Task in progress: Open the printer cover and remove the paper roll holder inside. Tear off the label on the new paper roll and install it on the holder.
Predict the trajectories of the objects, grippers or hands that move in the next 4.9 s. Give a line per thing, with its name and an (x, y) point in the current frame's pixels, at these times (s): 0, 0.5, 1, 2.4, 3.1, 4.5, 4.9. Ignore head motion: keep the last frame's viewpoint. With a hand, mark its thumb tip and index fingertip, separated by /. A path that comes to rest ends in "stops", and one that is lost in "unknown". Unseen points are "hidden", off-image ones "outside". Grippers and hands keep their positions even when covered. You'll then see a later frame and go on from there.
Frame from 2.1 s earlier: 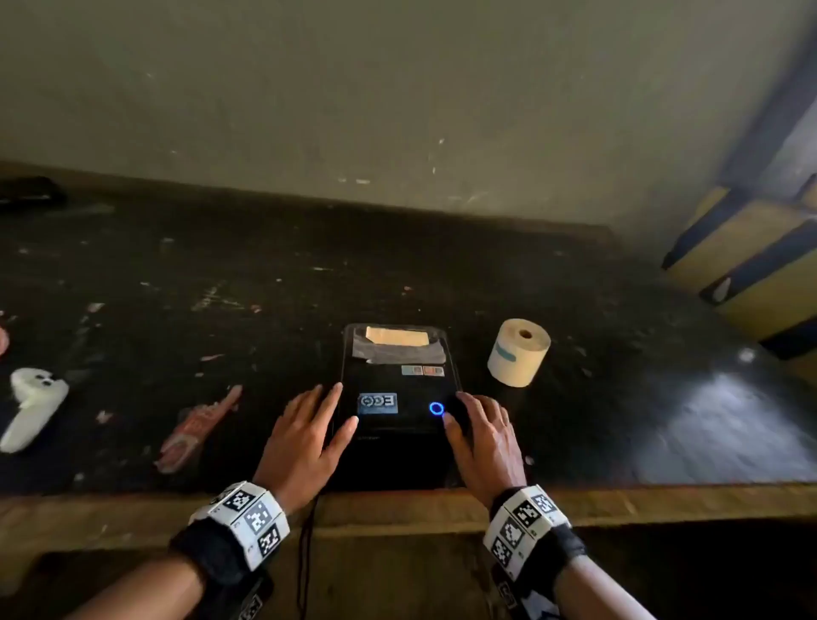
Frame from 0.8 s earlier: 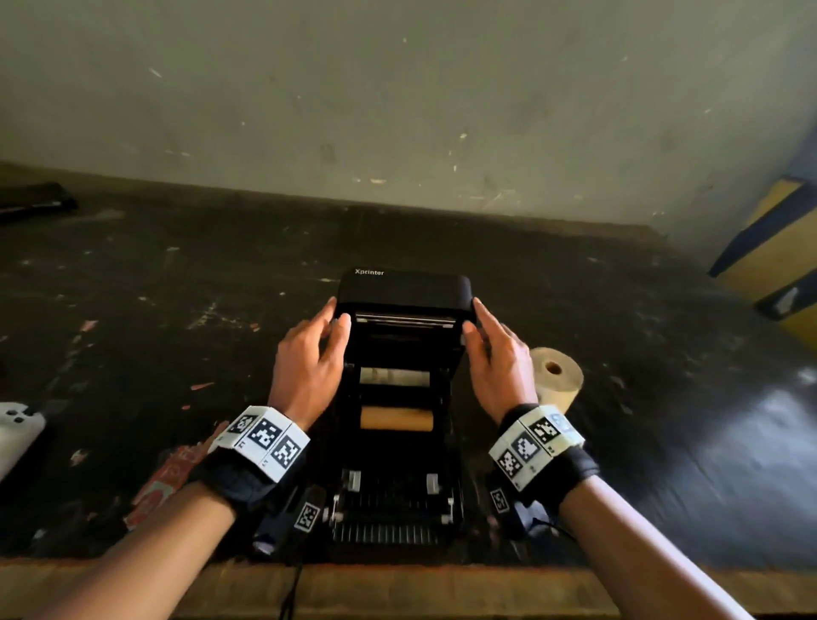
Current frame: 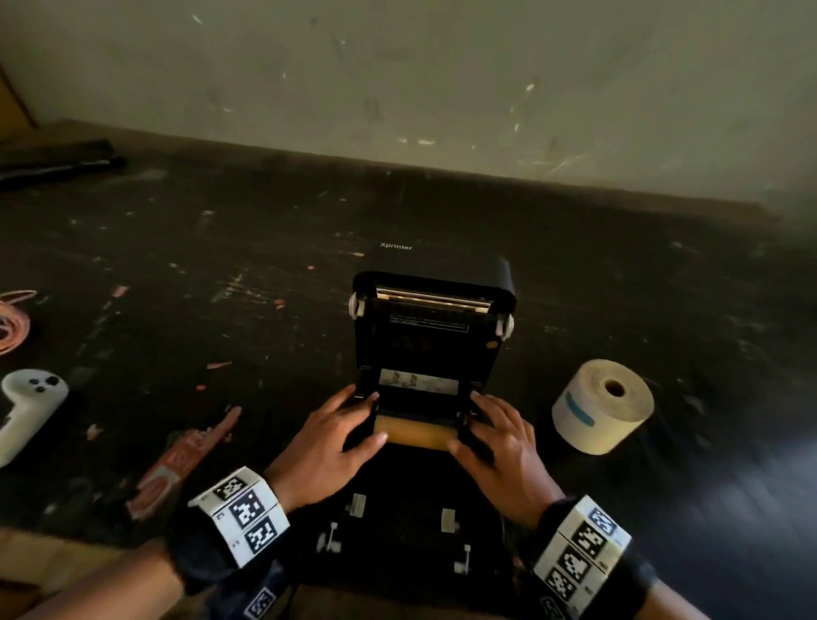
white paper roll: (603, 407) (603, 407) (603, 407) (603, 407) (603, 407) (636, 424) (636, 433)
brown cardboard core: (416, 433) (458, 448) (700, 512) (649, 466) (635, 511) stops
black roll holder spindle: (462, 432) (519, 451) (764, 525) (802, 528) (675, 552) stops
black roll holder end disc: (371, 419) (405, 425) (653, 480) (646, 478) hidden hidden hidden
small blue label strip: (578, 409) (578, 409) (578, 409) (578, 409) hidden (661, 425) (668, 449)
left hand: (388, 430)/(385, 388) (417, 425)/(430, 397) (639, 472)/(608, 436) (631, 471)/(623, 456) (590, 423)/(564, 408) (651, 432)/(635, 408) (649, 453)/(634, 433)
right hand: (461, 448)/(452, 417) (510, 450)/(503, 412) (750, 519)/(722, 490) (797, 517)/(792, 521) (702, 481)/(689, 446) (676, 445)/(670, 397) (668, 438)/(665, 429)

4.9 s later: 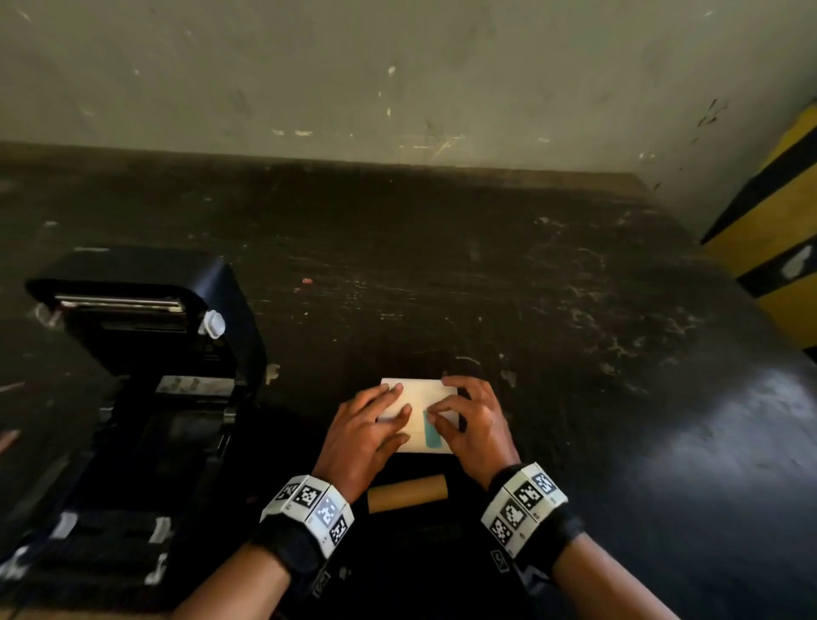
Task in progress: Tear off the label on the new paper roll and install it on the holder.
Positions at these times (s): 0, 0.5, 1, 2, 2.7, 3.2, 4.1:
black roll holder spindle: (447, 531) (447, 531) (447, 531) (538, 489) (501, 458) (473, 428) (468, 413)
small blue label strip: (433, 430) (514, 487) (554, 562) (554, 569) stops
left hand: (405, 436)/(409, 417) (407, 430)/(406, 407) (404, 428)/(406, 400) (368, 456)/(395, 416) (379, 451)/(400, 413) (397, 432)/(408, 380) (394, 441)/(402, 390)
right hand: (434, 419)/(431, 410) (519, 465)/(518, 465) (550, 571)/(548, 531) (550, 498)/(564, 487) (511, 474)/(524, 466) (481, 444)/(476, 426) (449, 406)/(452, 374)

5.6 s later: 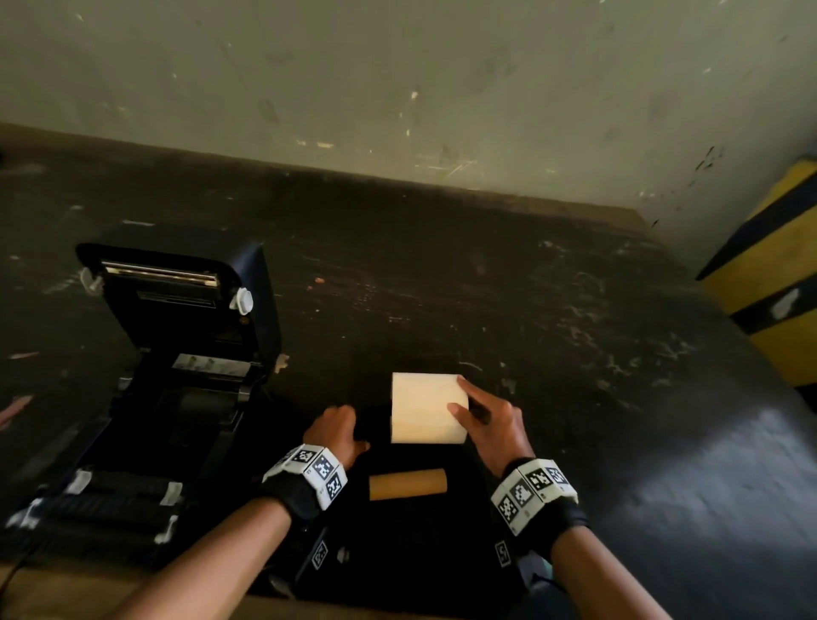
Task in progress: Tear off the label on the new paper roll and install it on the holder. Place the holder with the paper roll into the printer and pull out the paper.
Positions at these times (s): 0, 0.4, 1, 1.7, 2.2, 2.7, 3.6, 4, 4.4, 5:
white paper roll: (429, 408) (430, 408) (430, 409) (429, 408) (430, 402) (428, 410) (222, 387) (131, 402) (149, 410) (147, 422)
black roll holder spindle: (471, 410) (472, 411) (471, 411) (471, 410) (469, 404) (470, 414) (282, 384) (185, 403) (198, 415) hidden
black roll holder end disc: (361, 422) (362, 414) (379, 406) (385, 401) (389, 398) (389, 408) (154, 378) (68, 398) (98, 406) hidden
left hand: (370, 441)/(351, 425) (361, 434)/(353, 421) (374, 426)/(376, 389) (377, 419)/(382, 380) (381, 415)/(396, 377) (411, 413)/(406, 371) (187, 405)/(183, 331) (93, 413)/(108, 353) (119, 420)/(135, 363) (106, 443)/(123, 384)
right hand: (452, 407)/(458, 375) (453, 407)/(460, 377) (452, 406)/(460, 375) (452, 407)/(460, 377) (451, 392)/(459, 370) (450, 419)/(462, 381) (249, 416)/(286, 341) (151, 417)/(199, 358) (163, 425)/(204, 372) (181, 451)/(197, 403)

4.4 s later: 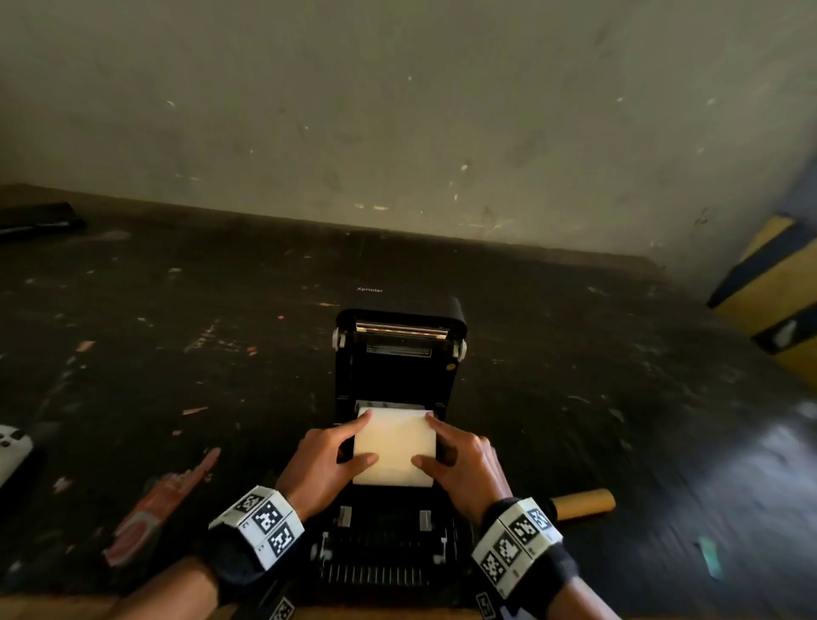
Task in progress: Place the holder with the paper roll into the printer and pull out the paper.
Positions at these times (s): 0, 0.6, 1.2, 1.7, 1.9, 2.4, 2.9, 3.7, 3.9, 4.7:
white paper roll: (394, 446) (397, 454) (397, 456) (397, 455) (399, 456) (396, 464) (399, 455) stops
left hand: (376, 455)/(369, 406) (365, 477)/(372, 424) (364, 486)/(369, 431) (357, 498)/(367, 443) (356, 498)/(365, 443) (354, 498)/(360, 449) (360, 489)/(371, 432) stops
right hand: (414, 457)/(428, 411) (425, 481)/(427, 438) (427, 498)/(434, 438) (423, 496)/(462, 420) (423, 498)/(462, 422) (421, 514)/(453, 432) (419, 499)/(449, 418) (421, 494)/(455, 417) (420, 497)/(452, 418) (419, 500)/(446, 416)

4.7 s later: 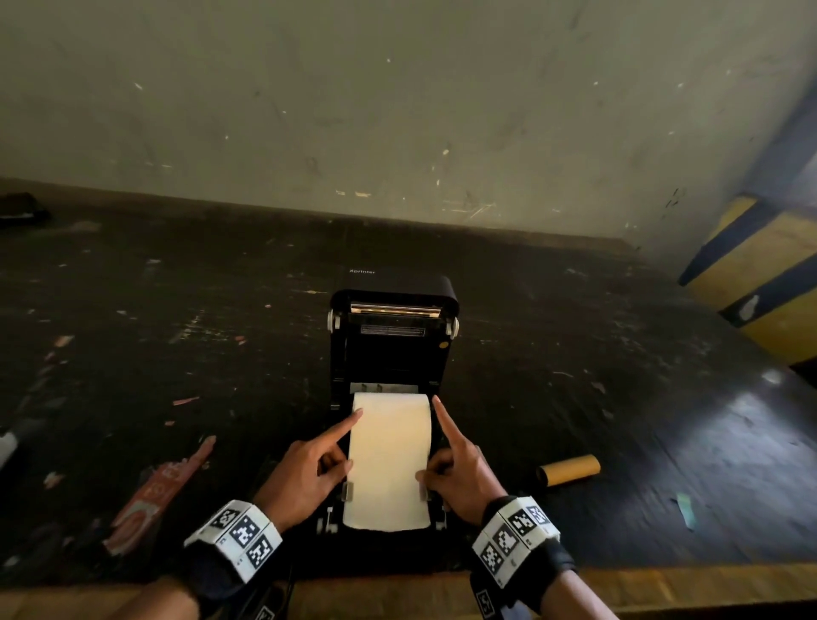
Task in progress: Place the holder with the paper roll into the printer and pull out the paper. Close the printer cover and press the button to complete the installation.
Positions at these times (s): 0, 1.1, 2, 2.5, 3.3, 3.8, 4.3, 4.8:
black printer cover: (393, 326) (393, 326) (393, 326) (393, 326) (393, 331) (395, 424) (393, 453) (393, 454)
left hand: (357, 464)/(367, 409) (362, 517)/(366, 517) outside (335, 358)/(323, 306) (355, 323)/(349, 284) (366, 498)/(341, 411) (372, 540)/(336, 450) (375, 540)/(334, 450)
right hand: (419, 472)/(442, 392) (421, 525)/(414, 523) outside (430, 360)/(441, 307) (428, 318)/(442, 280) (426, 498)/(449, 401) (423, 543)/(451, 440) (423, 542)/(452, 442)

